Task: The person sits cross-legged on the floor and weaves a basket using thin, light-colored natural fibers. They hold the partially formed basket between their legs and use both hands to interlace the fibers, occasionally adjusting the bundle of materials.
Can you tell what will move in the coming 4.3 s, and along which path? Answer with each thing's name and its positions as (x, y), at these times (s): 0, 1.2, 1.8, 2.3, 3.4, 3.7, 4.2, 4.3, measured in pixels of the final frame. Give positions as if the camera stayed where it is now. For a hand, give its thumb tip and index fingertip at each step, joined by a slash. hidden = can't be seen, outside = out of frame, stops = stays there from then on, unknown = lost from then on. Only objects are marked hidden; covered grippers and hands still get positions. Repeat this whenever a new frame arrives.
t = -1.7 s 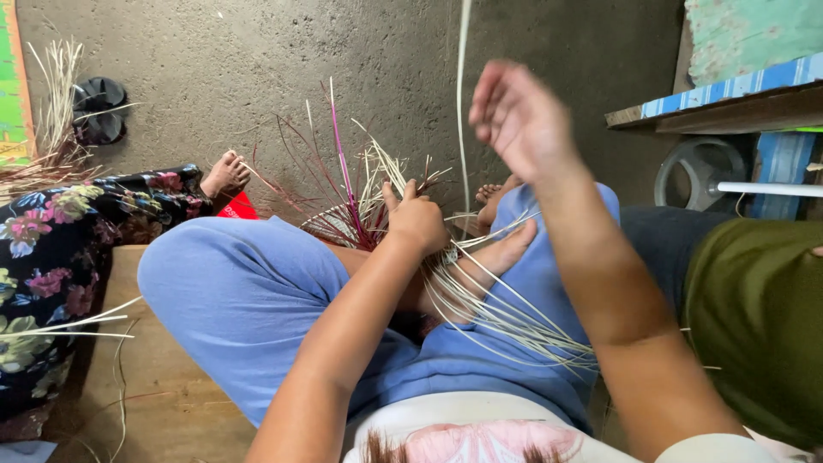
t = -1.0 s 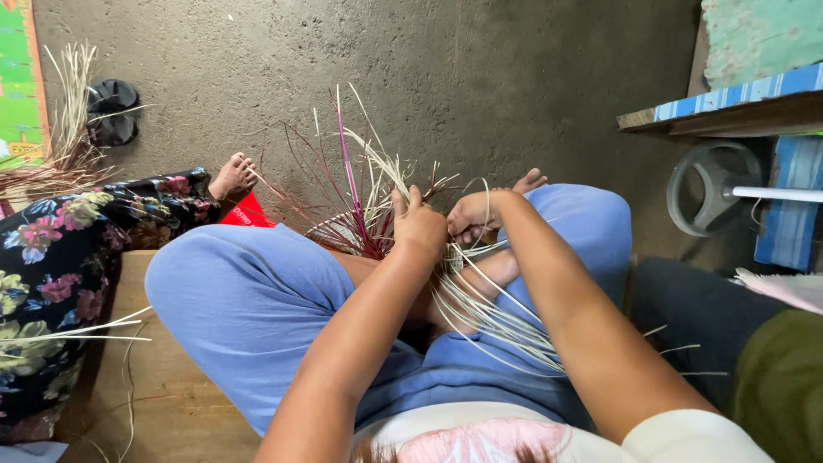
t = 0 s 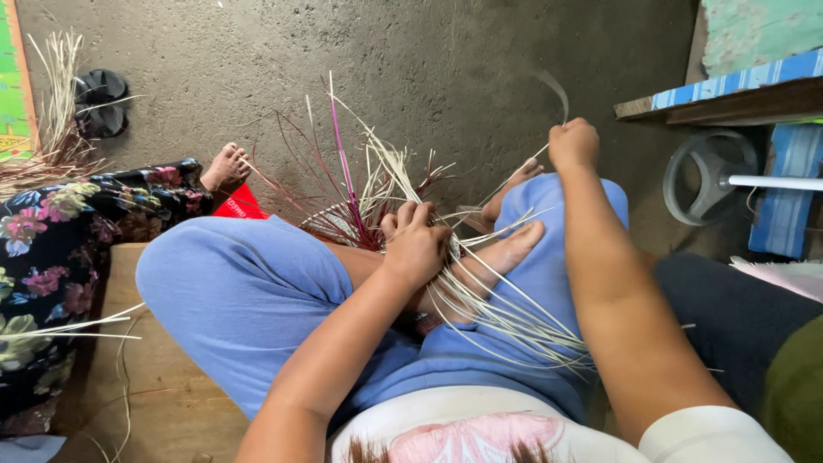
left hand: (446, 241)/(447, 238) (441, 240)/(427, 229) (438, 238)/(429, 232) (410, 203)/(413, 191) (439, 227)/(433, 227) (440, 224)/(435, 224) (429, 227)/(428, 236) (430, 225)/(430, 235)
right hand: (561, 128)/(562, 130) (440, 203)/(439, 204) (442, 242)/(444, 242) (475, 187)/(480, 191) (414, 288)/(417, 284) (378, 299)/(377, 290) (441, 226)/(444, 230) (441, 229)/(444, 231)

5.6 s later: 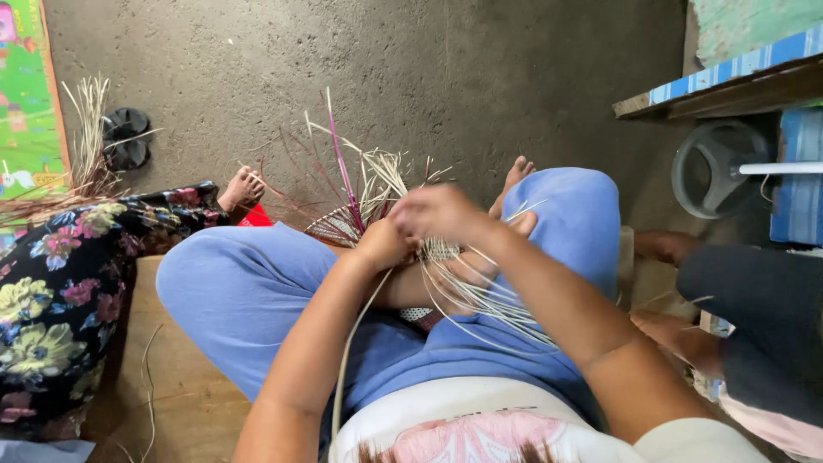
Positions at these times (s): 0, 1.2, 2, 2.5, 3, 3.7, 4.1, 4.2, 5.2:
left hand: (412, 235)/(413, 231) (422, 244)/(416, 245) (412, 246)/(407, 244) (406, 246)/(399, 243) (311, 264)/(310, 266) (185, 261)/(194, 254) (196, 286)/(200, 281) (194, 290)/(196, 286) (417, 241)/(422, 238)
right hand: (398, 227)/(392, 224) (455, 216)/(448, 216) (433, 231)/(436, 231) (442, 234)/(439, 226) (437, 216)/(437, 211) (438, 201)/(438, 203) (437, 205)/(437, 204) (439, 210)/(439, 210) (436, 246)/(438, 238)

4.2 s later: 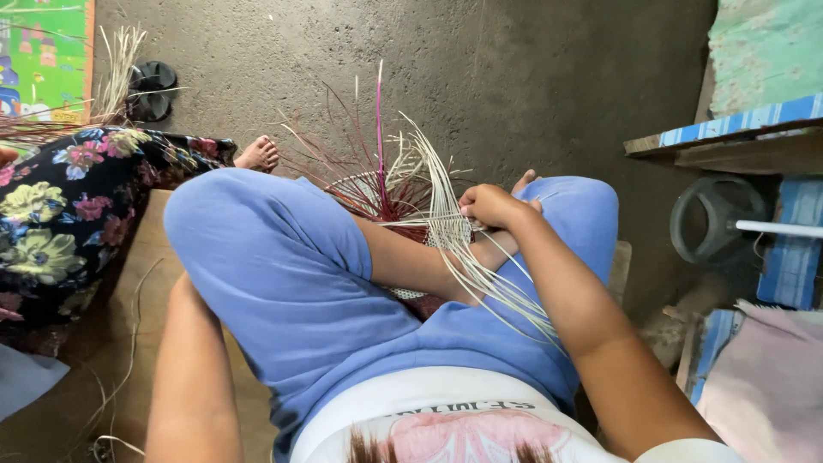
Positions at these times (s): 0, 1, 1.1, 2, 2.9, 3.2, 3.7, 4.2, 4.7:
partly woven basket with cream and maroon fibers: (417, 226) (431, 241) (431, 240) (435, 240) stops
left hand: (213, 249)/(215, 247) (438, 239)/(442, 237) (438, 236)/(442, 236) (445, 241)/(450, 240) (449, 243)/(451, 247) (451, 242)/(453, 247) (447, 244)/(452, 247) (449, 243)/(453, 247) (455, 238)/(453, 247)
right hand: (463, 214)/(462, 213) (462, 241)/(465, 235) (455, 254)/(457, 248) (432, 290)/(431, 290) (460, 229)/(455, 237) (459, 192)/(451, 190) (453, 231)/(457, 230) (453, 267)/(459, 258) (459, 249)/(461, 246)

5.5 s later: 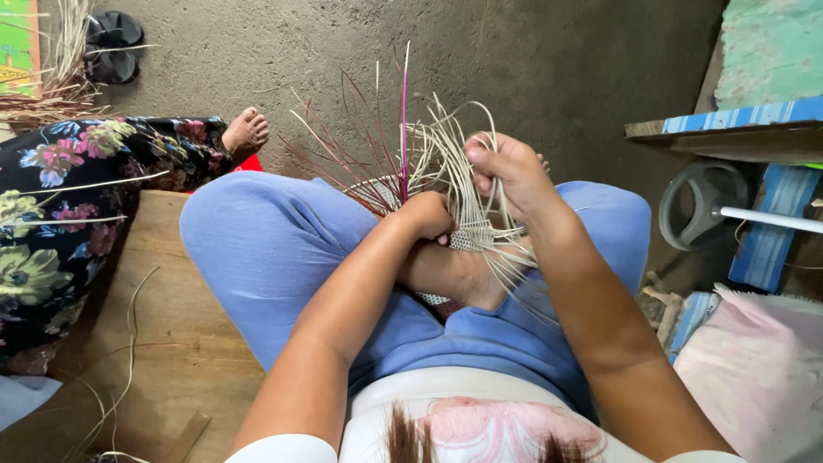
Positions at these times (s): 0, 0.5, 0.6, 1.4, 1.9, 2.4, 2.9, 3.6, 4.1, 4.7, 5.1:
left hand: (451, 225)/(452, 227) (448, 221)/(453, 231) (451, 221)/(454, 231) (455, 223)/(449, 234) (452, 223)/(454, 225) (455, 221)/(451, 233) (459, 221)/(448, 232) (460, 226)/(449, 223) (458, 219)/(453, 223) (463, 221)/(457, 229) (468, 219)/(459, 224)
right hand: (466, 162)/(468, 163) (452, 235)/(455, 227) (444, 240)/(448, 233) (459, 207)/(462, 216) (457, 206)/(466, 204) (456, 228)/(460, 219) (462, 235)/(471, 239) (463, 213)/(471, 216) (462, 225)/(466, 217) (466, 226)/(467, 220) (465, 247)/(488, 244)

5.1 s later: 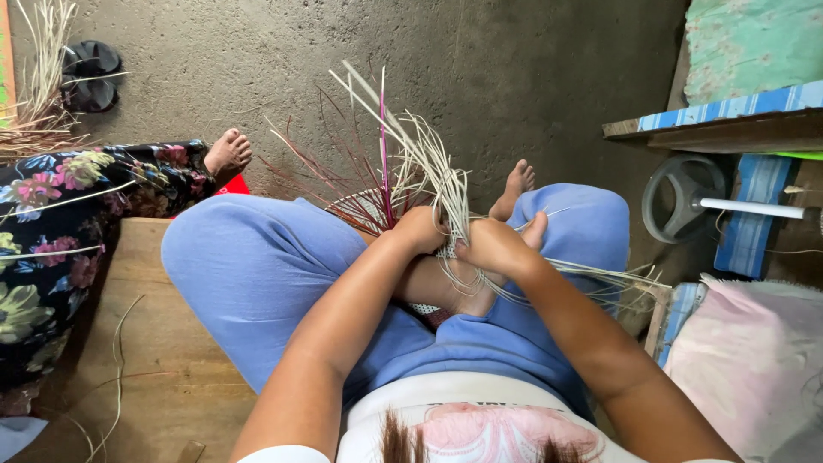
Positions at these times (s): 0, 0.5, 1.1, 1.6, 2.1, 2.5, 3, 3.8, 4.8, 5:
right hand: (452, 251)/(475, 248) (461, 174)/(463, 182) (451, 215)/(462, 216) (454, 219)/(458, 219) (455, 231)/(455, 229) (443, 189)/(447, 182) (444, 249)/(455, 241) (453, 196)/(457, 195) (456, 239)/(465, 228) (453, 253)/(467, 246)

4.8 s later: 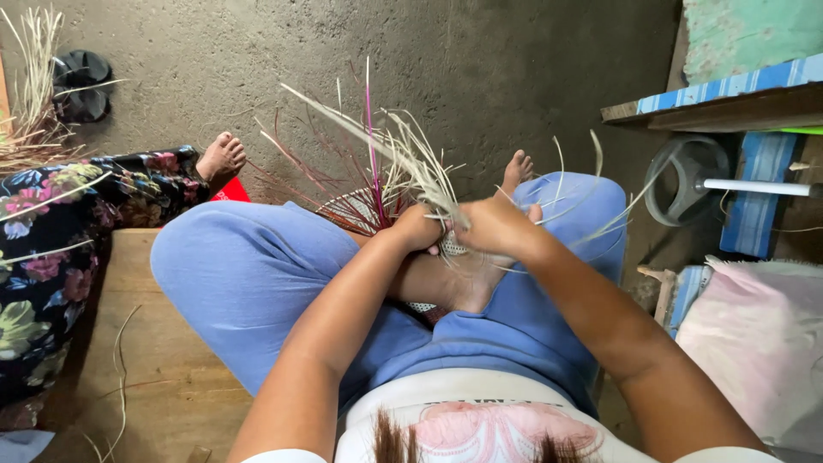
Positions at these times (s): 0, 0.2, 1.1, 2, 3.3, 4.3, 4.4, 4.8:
partly woven basket with cream and maroon fibers: (418, 237) (420, 241) (422, 242) (421, 237) (423, 245) (418, 248) (416, 246) (417, 256)
left hand: (449, 217)/(450, 222) (452, 217)/(447, 224) (446, 220)/(443, 231) (453, 225)/(453, 225) (451, 223)/(446, 221) (437, 196)/(438, 183) (436, 188)/(438, 172) (461, 173)/(460, 153)
right hand: (455, 234)/(463, 223) (452, 248)/(466, 240) (466, 223)/(465, 216) (453, 222)/(458, 213) (459, 210)/(459, 207) (443, 215)/(444, 197) (442, 222)/(439, 197) (473, 238)/(433, 223)

